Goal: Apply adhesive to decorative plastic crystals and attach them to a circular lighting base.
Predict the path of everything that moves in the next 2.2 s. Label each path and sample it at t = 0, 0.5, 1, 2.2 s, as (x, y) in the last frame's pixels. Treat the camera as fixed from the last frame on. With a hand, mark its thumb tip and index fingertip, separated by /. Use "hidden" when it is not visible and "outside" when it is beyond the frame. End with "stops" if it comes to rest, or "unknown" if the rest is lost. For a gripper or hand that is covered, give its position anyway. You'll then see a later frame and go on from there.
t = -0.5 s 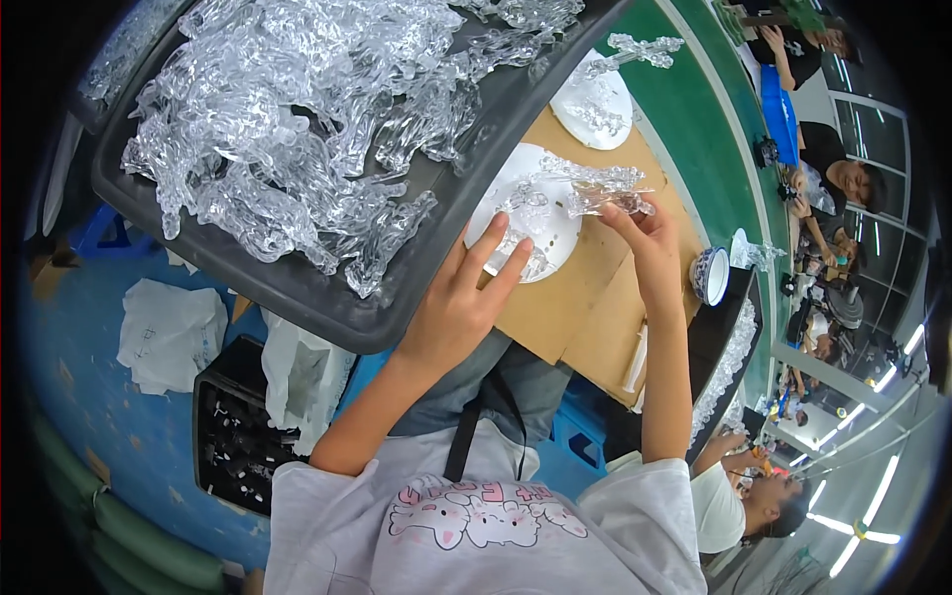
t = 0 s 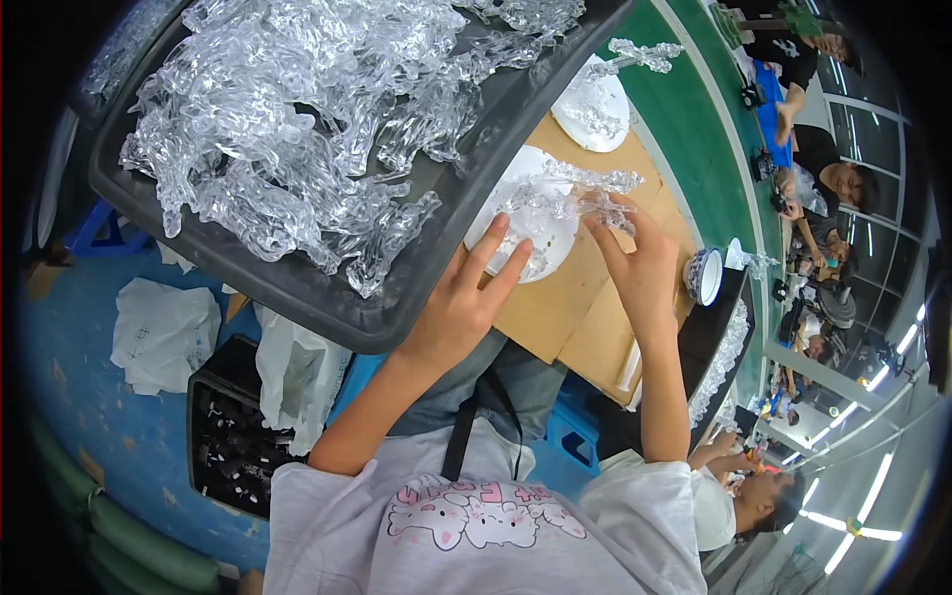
clear plastic crystal piece: (607, 210) (587, 213) (611, 206) (588, 205)
right hand: (593, 223)/(610, 199) (581, 222)/(594, 196) (597, 211)/(591, 202) (577, 220)/(577, 194)

